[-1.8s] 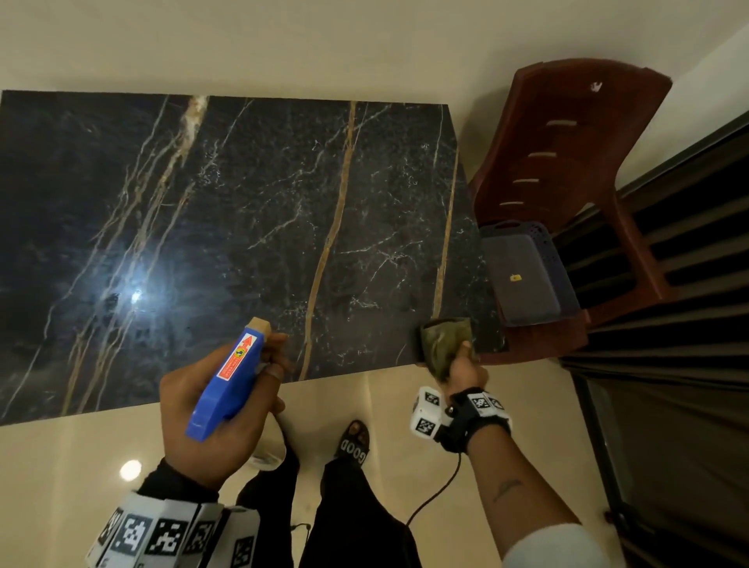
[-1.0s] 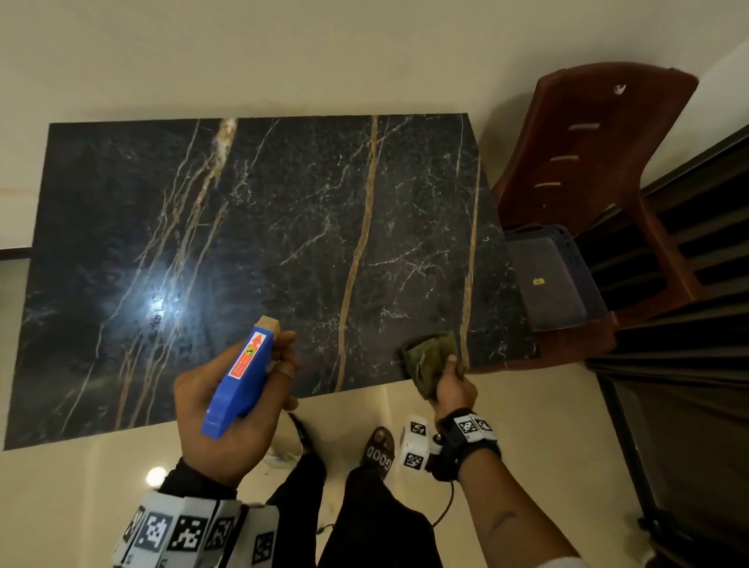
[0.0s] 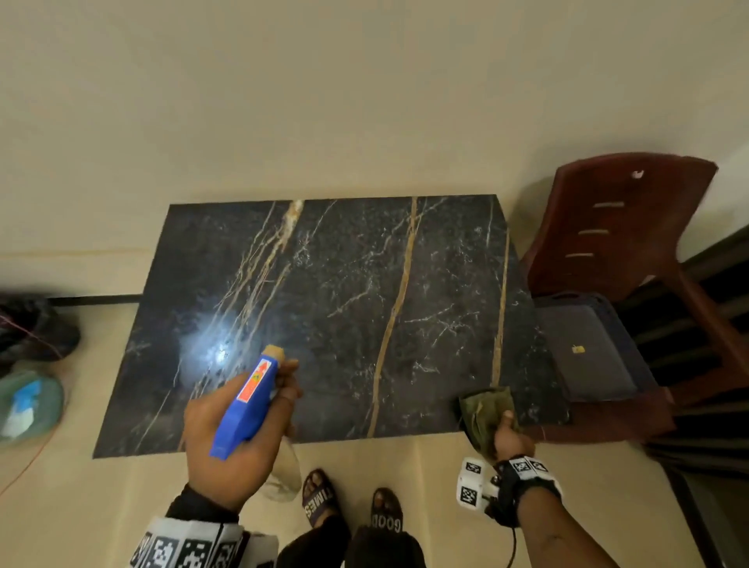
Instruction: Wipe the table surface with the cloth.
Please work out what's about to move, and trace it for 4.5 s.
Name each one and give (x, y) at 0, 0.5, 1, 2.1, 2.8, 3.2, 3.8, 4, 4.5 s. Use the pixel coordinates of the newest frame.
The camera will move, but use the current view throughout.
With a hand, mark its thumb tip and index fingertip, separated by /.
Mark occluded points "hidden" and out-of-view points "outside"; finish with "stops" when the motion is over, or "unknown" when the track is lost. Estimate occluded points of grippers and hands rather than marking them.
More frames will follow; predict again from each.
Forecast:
clear spray bottle with blue head: (258, 416) (262, 464) (151, 463) (87, 436) (7, 445) outside outside (6, 462) (53, 457)
olive green cloth: (486, 418) (410, 433) (389, 428) (336, 432) (299, 433) (221, 447) (257, 435) (307, 431) (270, 437)
left hand: (285, 392)/(290, 366) (290, 422)/(289, 391) (189, 418)/(184, 388) (114, 402)/(129, 374) (38, 407)/(50, 384) (17, 419)/(28, 400) (23, 429)/(29, 407) (41, 425)/(58, 400) (99, 417)/(94, 397)
right hand: (509, 413)/(508, 441) (422, 423)/(419, 447) (398, 421)/(394, 438) (351, 424)/(345, 438) (312, 427)/(301, 446) (242, 432)/(232, 455) (275, 426)/(259, 449) (321, 426)/(305, 447) (290, 427)/(276, 452)

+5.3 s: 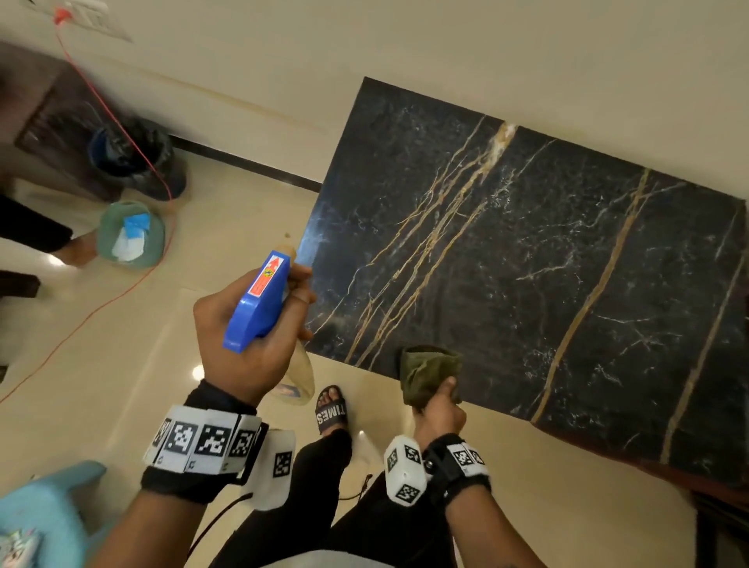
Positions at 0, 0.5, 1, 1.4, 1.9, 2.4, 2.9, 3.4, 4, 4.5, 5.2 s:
clear spray bottle with blue head: (268, 321) (199, 328) (153, 335) (144, 325) (126, 319) (130, 322) (172, 328) (353, 345) (500, 395) (679, 428) outside
olive green cloth: (427, 372) (320, 343) (290, 328) (334, 338) (277, 329) (290, 325) (333, 345) (453, 379) (603, 429) (676, 458) (715, 425)
left hand: (300, 284)/(302, 271) (226, 289)/(225, 267) (185, 296)/(188, 280) (175, 287)/(178, 272) (160, 281)/(162, 264) (164, 285)/(164, 266) (207, 293)/(208, 273) (392, 317)/(386, 298) (522, 373)/(519, 348) (685, 398)/(699, 379) outside
right hand: (444, 374)/(426, 392) (339, 339)/(326, 356) (312, 326)/(293, 345) (349, 341)/(320, 360) (292, 330)/(277, 346) (304, 327)/(285, 343) (349, 348)/(336, 359) (469, 384)/(452, 392) (625, 441)/(607, 445) (706, 464)/(699, 448) (711, 438)/(745, 409)

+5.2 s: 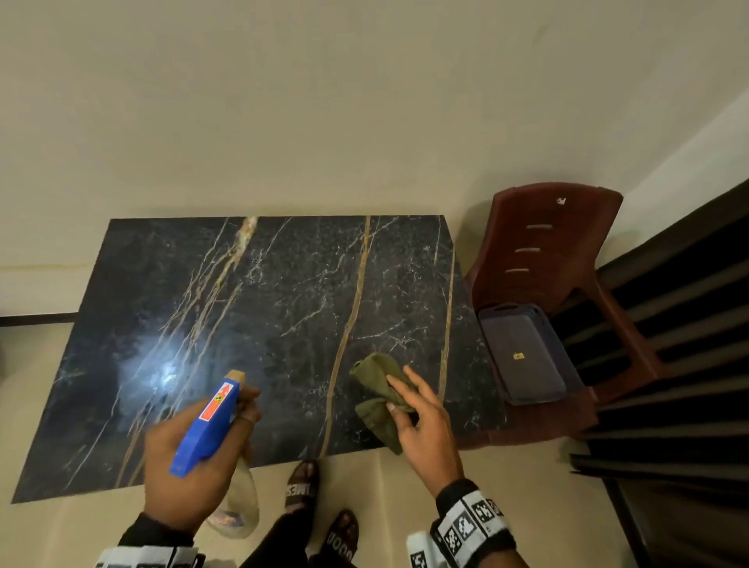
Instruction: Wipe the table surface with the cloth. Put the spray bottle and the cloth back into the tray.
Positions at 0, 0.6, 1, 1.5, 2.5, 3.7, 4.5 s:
clear spray bottle with blue head: (217, 445) (344, 308) (415, 285) (520, 275) (542, 302) (522, 309) (522, 309)
olive green cloth: (382, 397) (441, 365) (485, 367) (546, 365) (564, 373) (556, 359) (546, 362)
left hand: (255, 412)/(248, 386) (380, 292)/(384, 279) (452, 276)/(455, 259) (549, 278)/(549, 240) (560, 304)/(546, 283) (562, 362)/(547, 345) (530, 351)/(516, 342)
right hand: (391, 407)/(386, 377) (449, 379)/(455, 349) (493, 380)/(503, 351) (550, 374)/(563, 348) (565, 384)/(576, 362) (566, 356)/(565, 354) (570, 355)/(574, 351)

